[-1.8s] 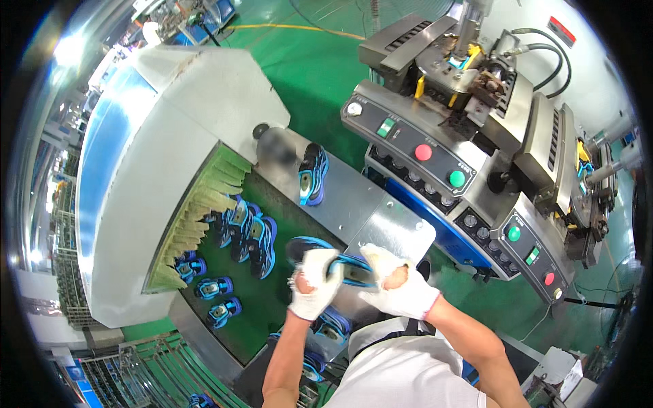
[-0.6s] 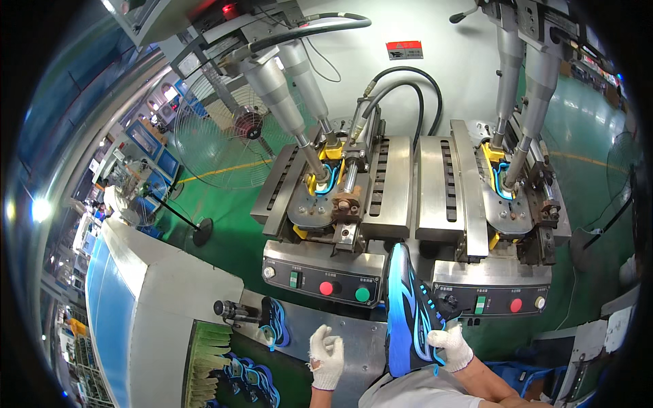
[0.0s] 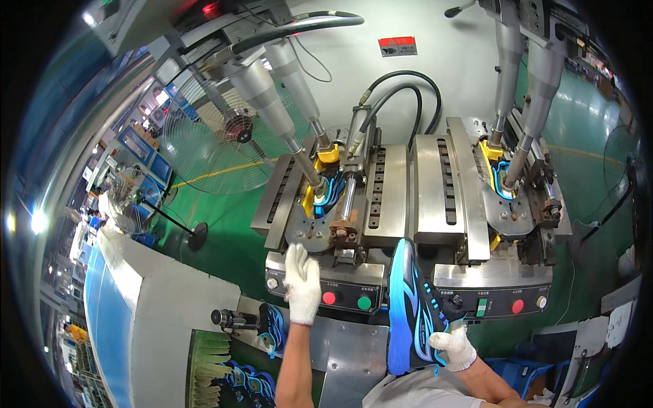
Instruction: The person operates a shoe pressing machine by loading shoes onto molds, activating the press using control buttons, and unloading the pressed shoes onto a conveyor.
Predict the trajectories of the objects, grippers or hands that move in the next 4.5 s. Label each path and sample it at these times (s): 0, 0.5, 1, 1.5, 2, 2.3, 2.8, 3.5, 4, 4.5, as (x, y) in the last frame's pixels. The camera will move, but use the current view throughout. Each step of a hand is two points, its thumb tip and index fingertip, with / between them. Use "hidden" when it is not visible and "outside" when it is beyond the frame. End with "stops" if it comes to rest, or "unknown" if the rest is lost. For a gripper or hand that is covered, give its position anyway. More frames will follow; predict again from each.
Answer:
black and blue sneaker: (413, 309) (436, 334) (376, 264) (334, 218) (308, 291) stops
black and blue sneaker: (329, 192) (324, 202) (298, 255) outside outside outside stops
black and blue sneaker: (502, 178) (502, 178) (502, 178) (502, 178) (502, 178) (502, 178) (502, 178) (502, 178) (502, 178) (454, 185)
black and blue sneaker: outside outside outside outside outside outside outside (348, 373) (534, 306) (547, 285)
left hand: (314, 264)/(292, 245) (326, 217)/(305, 209) (286, 275)/(281, 267) outside (393, 401)/outside (367, 405)/outside outside (361, 349)/(359, 350) (464, 207)/(448, 190) (434, 185)/(429, 187)
right hand: (428, 337)/(426, 304) (447, 369)/(451, 343) (413, 289)/(413, 273) (353, 202)/(356, 201) (365, 238)/(361, 211) (435, 272)/(418, 238) (486, 300)/(478, 271) (363, 374)/(363, 353) (481, 347)/(479, 351) (500, 341)/(501, 359)

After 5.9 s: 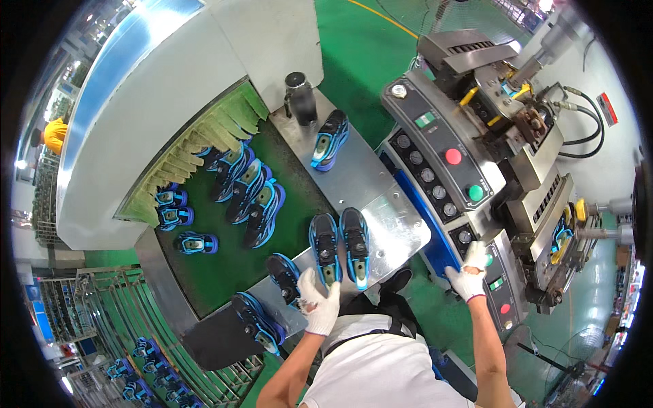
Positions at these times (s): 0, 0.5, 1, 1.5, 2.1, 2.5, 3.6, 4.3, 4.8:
black and blue sneaker: (325, 250) (332, 231) (485, 317) outside hidden hidden hidden hidden hidden
black and blue sneaker: (355, 246) (366, 242) (455, 337) outside hidden hidden hidden hidden hidden
black and blue sneaker: (264, 215) (264, 215) (264, 215) (264, 215) (264, 215) (257, 209) (460, 224) (495, 217) (498, 215)
left hand: (333, 284)/(311, 270) (338, 257)/(313, 239) (425, 305)/(442, 281) (468, 405)/(488, 398) (322, 211)/(311, 204) (270, 209)/(250, 210) (379, 177)/(376, 184) (377, 181)/(378, 166) (422, 144)/(425, 119)
right hand: (451, 269)/(476, 243) (366, 262)/(384, 257) (433, 338)/(429, 344) outside (428, 328)/(438, 324) (435, 325)/(445, 321) (374, 234)/(381, 226) (451, 262)/(453, 238) (453, 258)/(451, 246)

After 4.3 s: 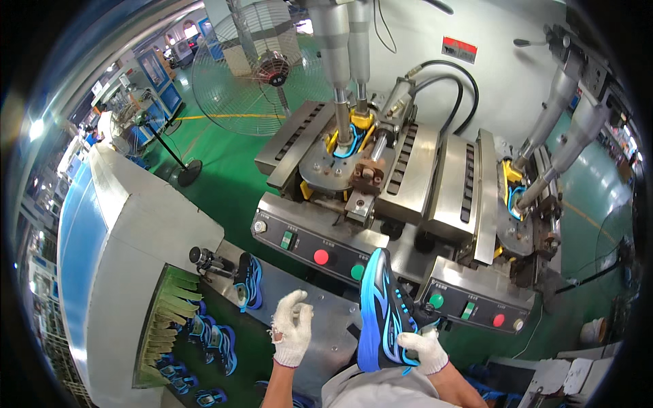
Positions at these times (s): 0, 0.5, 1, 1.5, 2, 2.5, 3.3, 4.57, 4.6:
black and blue sneaker: (347, 141) (347, 141) (349, 161) (339, 165) (282, 331) (301, 405) outside stops
black and blue sneaker: (386, 311) (412, 287) (430, 276) (422, 271) (362, 169) (378, 172) (390, 128) stops
black and blue sneaker: (211, 398) (211, 398) (211, 398) (211, 398) (211, 398) (211, 398) outside (491, 318) (495, 318)
left hand: (307, 308)/(301, 295) (322, 259)/(311, 237) (343, 184)/(328, 170) (334, 169)/(307, 151) (291, 352)/(269, 349) (333, 402)/outside outside (464, 215)/(450, 196) (466, 212)/(449, 193)
right hand: (399, 339)/(398, 313) (408, 328)/(403, 318) (401, 352)/(402, 338) (420, 329)/(427, 307) (364, 166)/(367, 161) (364, 167)/(366, 165) (448, 290)/(441, 260) (451, 345)/(448, 339) (454, 348)/(452, 341)

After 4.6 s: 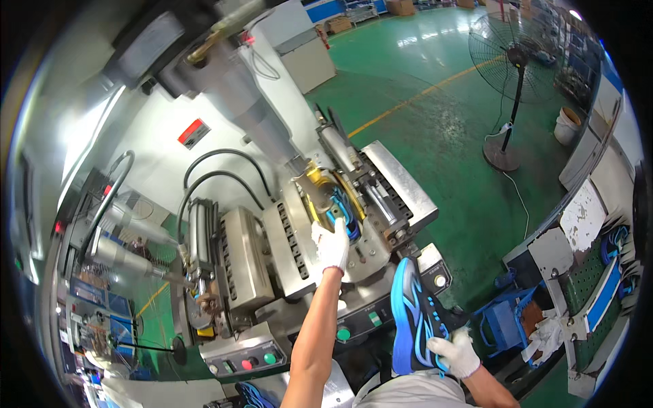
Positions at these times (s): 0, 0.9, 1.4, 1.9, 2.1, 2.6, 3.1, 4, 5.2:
black and blue sneaker: outside outside outside outside outside (338, 392) (548, 295) hidden hidden
black and blue sneaker: (342, 212) (331, 385) outside (380, 393) (379, 379) (381, 367) (556, 316) hidden hidden
black and blue sneaker: (418, 318) (339, 216) (342, 234) (317, 226) stops
left hand: (342, 224)/(318, 223) outside/(312, 400) outside outside (416, 402)/outside (370, 386)/(362, 392) (495, 305)/(474, 272) outside (290, 405)/(271, 405)
right hand: (428, 342)/(427, 332) (348, 210)/(353, 203) (354, 219)/(360, 197) (413, 355)/(387, 324) (412, 385)/(398, 365) (391, 379)/(422, 359) (533, 337)/(541, 325) (465, 318)/(463, 301) (351, 397)/(329, 375)

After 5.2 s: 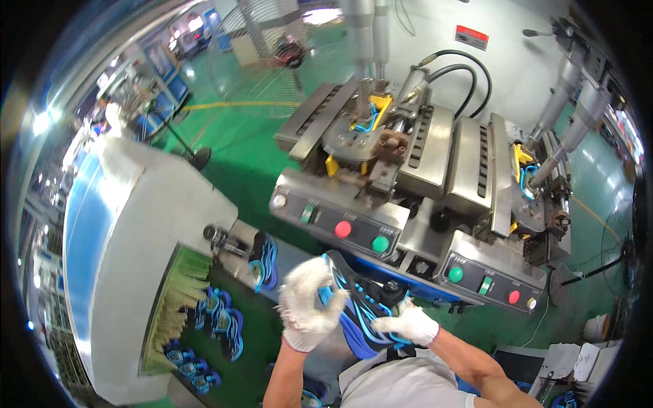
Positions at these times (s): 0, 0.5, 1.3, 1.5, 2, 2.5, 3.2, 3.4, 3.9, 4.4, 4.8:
black and blue sneaker: (365, 120) (365, 120) (365, 120) (365, 120) (365, 120) (350, 142) (301, 345) (326, 407) (306, 389) stops
black and blue sneaker: (362, 306) (431, 274) (417, 273) (421, 272) (431, 257) (427, 273) (385, 162) (367, 173) (391, 148) stops
black and blue sneaker: (210, 403) (210, 403) (210, 403) (210, 403) (210, 403) (210, 403) (210, 403) (210, 403) (210, 403) (210, 403) (224, 406)
left hand: (336, 286)/(329, 270) (327, 269)/(319, 254) (313, 299)/(299, 284) (316, 281)/(301, 265) (340, 171)/(327, 154) (343, 154)/(321, 139) (314, 370)/(289, 374) outside (364, 365)/(343, 374) (248, 405)/outside (234, 404)/(234, 403)
right hand: (373, 323)/(372, 289) (433, 310)/(426, 282) (420, 309)/(417, 278) (424, 309)/(417, 282) (428, 307)/(429, 275) (425, 327)/(433, 305) (384, 163)/(387, 160) (365, 174)/(370, 173) (400, 235)/(401, 199) (444, 297)/(440, 264) (446, 329)/(452, 301)

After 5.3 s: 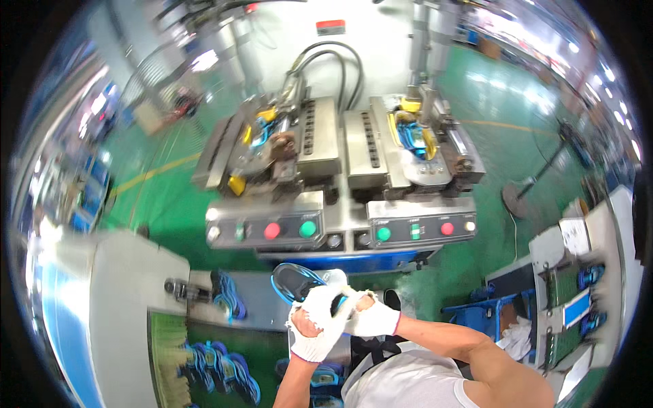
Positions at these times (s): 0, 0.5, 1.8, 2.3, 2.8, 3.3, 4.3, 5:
black and blue sneaker: (321, 405) (321, 405) (321, 405) (321, 405) (323, 367) (432, 281) hidden hidden
black and blue sneaker: (412, 138) (412, 138) (322, 377) (351, 353) (356, 334) (450, 302) hidden hidden
black and blue sneaker: (306, 289) (463, 239) (412, 154) (399, 228) stops
black and blue sneaker: (258, 402) (258, 402) (258, 402) (258, 402) (258, 402) (258, 402) (258, 402) (273, 399)
left hand: (348, 301)/(341, 291) (394, 163)/(371, 156) (338, 383)/(322, 397) (380, 370)/(353, 380) (367, 355)/(360, 364) (412, 323)/(395, 312) (442, 309)/(434, 303) (283, 394)/(278, 396)
right hand: (336, 326)/(332, 302) (444, 297)/(447, 285) (409, 151)/(412, 151) (418, 258)/(403, 227) (381, 339)/(379, 336) (445, 318)/(444, 332) (509, 291)/(516, 278) (447, 305)/(445, 286)

